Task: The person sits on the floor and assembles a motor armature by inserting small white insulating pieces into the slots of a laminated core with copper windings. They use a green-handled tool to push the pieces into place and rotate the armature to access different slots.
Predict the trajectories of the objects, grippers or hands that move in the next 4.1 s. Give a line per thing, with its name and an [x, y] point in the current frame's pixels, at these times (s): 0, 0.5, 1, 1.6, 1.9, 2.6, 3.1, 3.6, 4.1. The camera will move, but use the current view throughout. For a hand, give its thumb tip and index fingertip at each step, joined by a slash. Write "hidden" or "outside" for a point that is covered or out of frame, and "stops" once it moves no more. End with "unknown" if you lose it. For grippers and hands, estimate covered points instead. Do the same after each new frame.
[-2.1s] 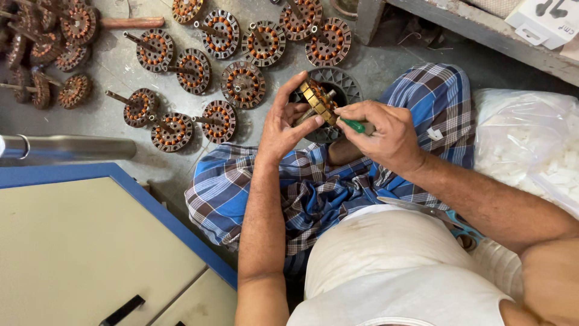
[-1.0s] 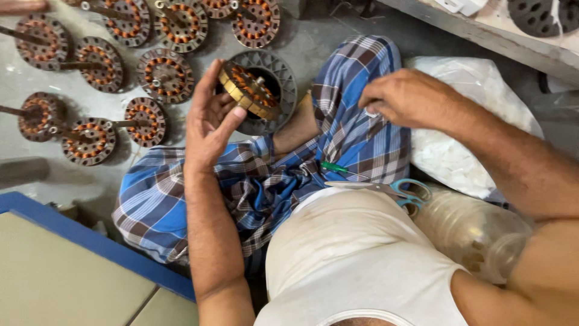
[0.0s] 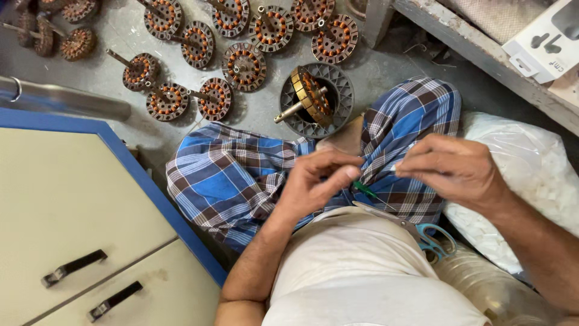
small white insulating piece: [394, 168] [373, 174] [348, 170] [310, 97] [303, 97] hidden hidden hidden hidden
left hand: [347, 171]/[353, 163] [368, 178]/[367, 172] [351, 178]/[347, 172] [291, 100]/[284, 56] [304, 108]/[301, 68] [305, 107]/[303, 71] [307, 107]/[303, 72] [310, 114]/[304, 66] [314, 115]/[307, 68]
right hand: [410, 176]/[404, 164] [382, 177]/[377, 165] [366, 172]/[361, 163] [331, 107]/[328, 99] [322, 104]/[319, 95] stops

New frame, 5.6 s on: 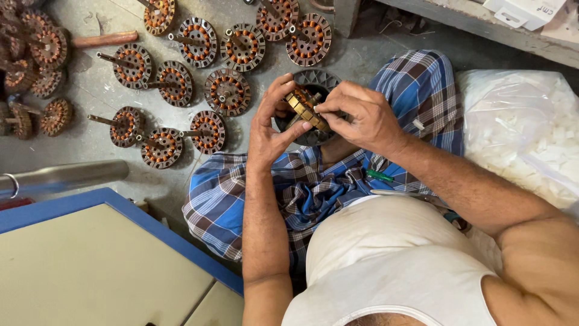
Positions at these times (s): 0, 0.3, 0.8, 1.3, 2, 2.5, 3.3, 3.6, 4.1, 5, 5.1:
brass-edged motor armature with copper windings: [307, 109] [304, 108] [302, 110] [301, 112] [304, 112] [301, 107] [294, 107] [292, 106] [296, 105] stops
left hand: [313, 128]/[293, 84] [313, 127]/[291, 85] [304, 122]/[289, 86] [304, 123]/[289, 87] [304, 121]/[288, 87] [307, 129]/[289, 114] [301, 123]/[293, 117] [300, 123]/[291, 113] [303, 121]/[294, 110] [295, 117]/[283, 103] [288, 113]/[279, 102]
right hand: [326, 115]/[321, 108] [322, 116]/[319, 110] [323, 123]/[316, 114] [321, 118]/[317, 110] [319, 114]/[315, 107] [320, 109]/[314, 105] [312, 109]/[306, 106] [307, 109]/[300, 106] [310, 107]/[303, 104] [311, 100]/[308, 87] [323, 106]/[324, 94]

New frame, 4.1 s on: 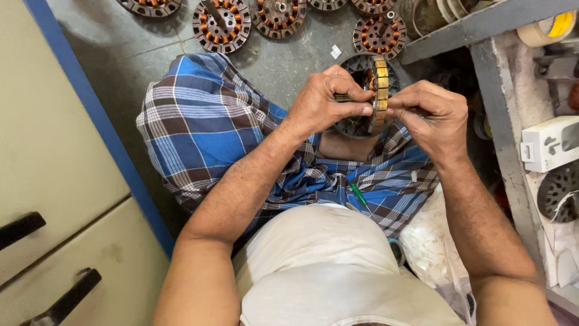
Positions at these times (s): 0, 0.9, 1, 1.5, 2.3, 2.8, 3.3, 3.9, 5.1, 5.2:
brass-edged motor armature with copper windings: [379, 94] [378, 91] [376, 92] [377, 91] [365, 96] [360, 96] [361, 94] [359, 95] [356, 86] [359, 85]
green-handled screwdriver: [358, 195] [358, 195] [358, 195] [358, 191] [424, 119] [427, 114] [406, 115] [414, 105] [408, 93] [421, 92]
left hand: [369, 112]/[369, 96] [365, 102]/[361, 81] [362, 94]/[360, 76] [382, 121]/[386, 39] [370, 118]/[395, 62] [368, 109]/[388, 68] [369, 110]/[389, 67] [367, 109]/[385, 67] [372, 125]/[363, 97] [372, 124]/[364, 96]
right hand: [390, 107]/[391, 100] [392, 102]/[399, 88] [396, 115]/[404, 106] [361, 200]/[362, 179] [414, 132]/[420, 110] [408, 115]/[427, 104] [391, 111]/[421, 108] [395, 106]/[420, 97] [392, 95]/[417, 80] [400, 95]/[428, 73]

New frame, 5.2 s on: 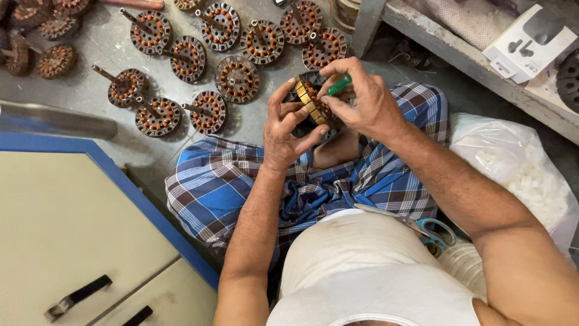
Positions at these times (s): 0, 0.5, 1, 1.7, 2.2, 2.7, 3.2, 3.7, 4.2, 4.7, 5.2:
green-handled screwdriver: [338, 86] [378, 191] [371, 200] stops
small white insulating piece: hidden [408, 147] [401, 150] [390, 154] [354, 153] [339, 154] [323, 114] stops
left hand: [329, 127]/[307, 111] [337, 137]/[292, 82] [341, 134]/[301, 84] [339, 143]/[336, 131] [350, 160]/[348, 153] [337, 157]/[330, 153] [306, 126]/[291, 87] [312, 121]/[300, 84] [312, 120]/[301, 88] [313, 120]/[302, 89] [315, 125]/[305, 115]
right hand: [324, 97]/[328, 71] [394, 197]/[364, 179] [412, 163]/[407, 147] [401, 160]/[395, 151] [361, 156]/[356, 137] [346, 153]/[343, 144] [329, 120]/[328, 112] [329, 117]/[330, 113] [329, 120]/[326, 113] [329, 117]/[325, 110] [332, 112]/[328, 108]

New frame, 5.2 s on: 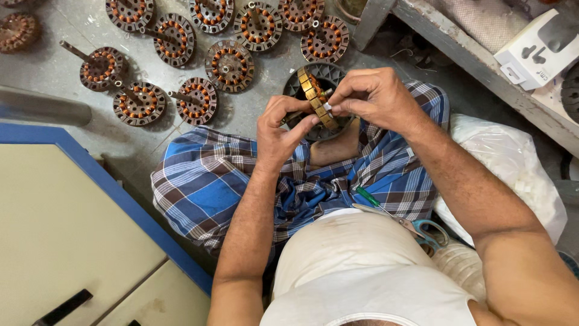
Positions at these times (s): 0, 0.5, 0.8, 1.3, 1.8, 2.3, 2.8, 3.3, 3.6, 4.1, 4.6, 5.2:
green-handled screwdriver: [369, 197] [369, 197] [369, 197] [369, 197] [369, 197] [359, 196] [360, 167] [362, 116] [359, 129] [349, 141] [361, 136] [361, 140]
left hand: [317, 118]/[308, 107] [318, 119]/[311, 109] [319, 117]/[313, 107] [320, 116]/[313, 104] [317, 124]/[287, 63] [338, 139]/[304, 66] [318, 122]/[308, 69] [314, 119]/[305, 72] stops
right hand: [337, 106]/[333, 101] [335, 108]/[331, 104] [337, 107]/[334, 101] [338, 106]/[338, 90] [345, 123]/[344, 112] [364, 206]/[359, 188] [366, 177]/[361, 166] [345, 120]/[353, 106] [335, 124]/[349, 117] [327, 129]/[346, 130] [336, 126]/[356, 125] [336, 127]/[355, 128]

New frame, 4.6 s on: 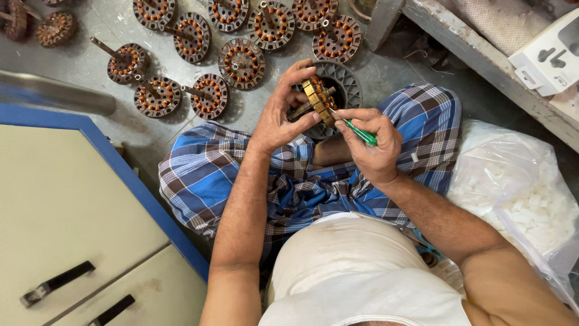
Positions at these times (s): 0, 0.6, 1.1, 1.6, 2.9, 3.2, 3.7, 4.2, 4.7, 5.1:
green-handled screwdriver: [362, 135] [361, 139] [360, 109] [370, 110] [336, 103] [345, 97] [323, 106] [335, 96] [380, 175] [375, 118]
left hand: [319, 119]/[311, 71] [317, 119]/[311, 72] [317, 120]/[312, 73] [311, 114]/[295, 70] [337, 130]/[314, 107] [338, 131]/[312, 111] [339, 132]/[312, 111] [339, 132]/[312, 111] [340, 135]/[294, 82] [337, 142]/[301, 76]
right hand: [338, 124]/[357, 123] [339, 126]/[356, 126] [341, 109]/[357, 106] [348, 112]/[366, 105] [331, 106]/[330, 87] [336, 103]/[337, 82] [328, 112]/[311, 89] [333, 105]/[327, 78] [380, 191]/[354, 162] [375, 140]/[359, 94]

